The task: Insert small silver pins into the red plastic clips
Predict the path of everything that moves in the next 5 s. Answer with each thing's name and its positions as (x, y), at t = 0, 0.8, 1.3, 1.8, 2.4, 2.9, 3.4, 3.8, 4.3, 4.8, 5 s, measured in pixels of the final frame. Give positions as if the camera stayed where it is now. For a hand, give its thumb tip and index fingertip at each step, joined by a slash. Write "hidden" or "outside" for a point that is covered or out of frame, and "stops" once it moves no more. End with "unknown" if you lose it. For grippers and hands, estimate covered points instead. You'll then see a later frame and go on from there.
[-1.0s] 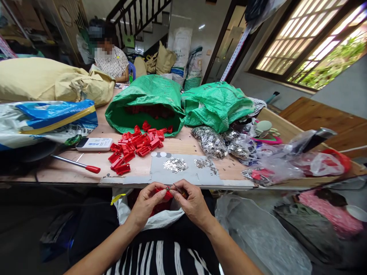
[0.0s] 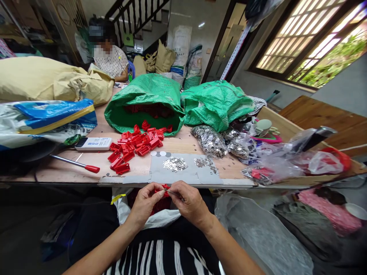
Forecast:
red plastic clip: (165, 191) (159, 193) (160, 191) (161, 194) (161, 200) (153, 188) (153, 189) (154, 191) (158, 194) (157, 187) (157, 185)
small yellow-handled metal tool: (174, 193) (175, 192) (180, 187) (175, 187) (175, 193) (176, 170) (177, 169) (187, 174) (175, 189) (173, 184) (172, 181)
left hand: (165, 191)/(164, 193) (162, 195)/(163, 185) (162, 196)/(161, 185) (164, 199)/(165, 186) (163, 204)/(162, 193) (155, 192)/(151, 184) (156, 193)/(152, 185) (157, 195)/(152, 186) (161, 199)/(159, 189) (159, 191)/(158, 182) (159, 189)/(158, 180)
right hand: (171, 193)/(169, 195) (169, 192)/(167, 194) (170, 189)/(171, 190) (165, 192)/(172, 190) (169, 200)/(170, 194) (176, 172)/(174, 171) (176, 171)/(174, 172) (181, 173)/(180, 175) (166, 189)/(169, 190) (165, 182)/(165, 183) (164, 180)/(165, 182)

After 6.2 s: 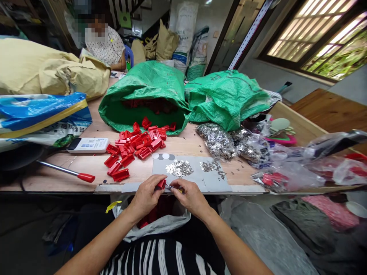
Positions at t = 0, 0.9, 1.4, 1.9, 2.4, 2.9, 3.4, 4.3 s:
red plastic clip: (162, 184) (161, 183) (154, 190) (156, 196) (154, 199) hidden hidden hidden
red plastic clip: (121, 176) (121, 176) (121, 176) (121, 176) (121, 176) (121, 176) (132, 186) (162, 213)
small yellow-handled metal tool: (177, 188) (168, 189) (174, 196) (168, 196) (161, 193) (152, 187) (145, 181) (217, 174)
left hand: (161, 188)/(169, 177) (161, 188)/(168, 180) (158, 190)/(157, 184) (153, 191)/(158, 189) (152, 194)/(154, 195) (148, 204)/(149, 199) (138, 196)/(144, 197) (165, 212)/(161, 202)
right hand: (173, 190)/(169, 188) (171, 190)/(167, 190) (170, 198)/(163, 184) (164, 200)/(156, 190) (162, 194)/(154, 191) (135, 187)/(128, 178) (139, 185)/(136, 183) (215, 176)/(213, 174)

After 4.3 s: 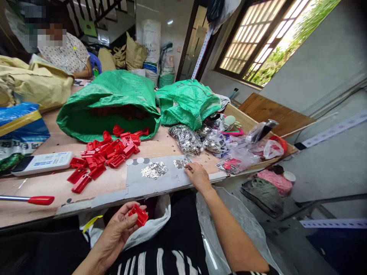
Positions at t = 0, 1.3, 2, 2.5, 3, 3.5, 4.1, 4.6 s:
red plastic clip: (138, 215) (132, 200) (131, 202) (135, 208) (135, 208) (116, 193) (119, 198) (123, 190)
small yellow-handled metal tool: (189, 167) (149, 195) (151, 192) (150, 196) (150, 197) (153, 173) (152, 170) (142, 183)
left hand: (140, 212)/(137, 204) (137, 204)/(134, 191) (136, 206)/(133, 194) (140, 211)/(139, 198) (140, 212)/(138, 200) (123, 197)/(116, 188) (124, 199)/(119, 190) (124, 190)/(121, 176)
right hand: (187, 169)/(185, 168) (142, 197)/(140, 197) (141, 197)/(145, 197) (140, 205)/(147, 198) (143, 208)/(146, 198) (150, 178)/(149, 176) (152, 174)/(150, 174) (137, 186)/(136, 187)

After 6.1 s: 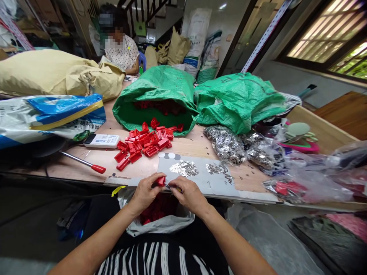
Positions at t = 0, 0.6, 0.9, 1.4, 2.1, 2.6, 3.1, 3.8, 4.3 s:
red plastic clip: (161, 182) (161, 182) (160, 182) (154, 186) (160, 192) hidden hidden hidden hidden
red plastic clip: (123, 163) (123, 163) (123, 163) (123, 163) (123, 163) (123, 163) (122, 163) (146, 179) (157, 208)
left hand: (163, 186)/(166, 176) (164, 187)/(167, 177) (164, 188)/(166, 178) (157, 181)/(156, 182) (157, 186)/(157, 190) (155, 214)/(157, 210) (155, 217)/(157, 210) (139, 194)/(142, 192) (163, 214)/(160, 203)
right hand: (173, 189)/(168, 186) (171, 188)/(167, 188) (171, 188)/(167, 187) (172, 191)/(166, 179) (170, 187)/(161, 188) (159, 181)/(154, 180) (119, 172)/(128, 154) (145, 186)/(146, 173) (159, 226)/(154, 203)

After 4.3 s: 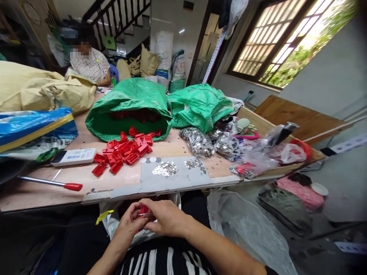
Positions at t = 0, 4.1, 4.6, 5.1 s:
red plastic clip: (143, 210) hidden (145, 186) (144, 192)
small yellow-handled metal tool: hidden hidden (184, 169) (160, 188)

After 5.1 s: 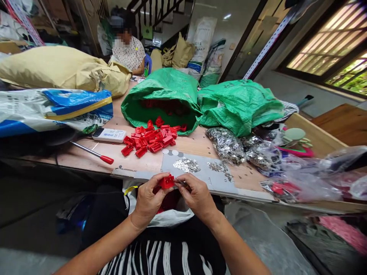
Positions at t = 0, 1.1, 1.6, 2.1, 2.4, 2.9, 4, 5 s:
red plastic clip: (167, 183) (166, 186) (168, 188) (167, 186) (170, 192) (164, 178) (167, 177) (168, 192)
small yellow-handled metal tool: (183, 183) (183, 183) (182, 183) (184, 183) (182, 188) (194, 177) (174, 182) hidden
left hand: (171, 187)/(169, 174) (169, 191)/(167, 179) (170, 192)/(170, 179) (169, 191)/(168, 179) (172, 196)/(173, 185) (167, 182)/(167, 174) (167, 181)/(172, 172) (175, 194)/(169, 185)
right hand: (178, 183)/(175, 183) (174, 184)/(177, 186) (173, 185)/(178, 186) (174, 184)/(177, 186) (173, 190)/(178, 192) (192, 178)/(189, 178) (175, 184)/(170, 182) (243, 184)/(239, 181)

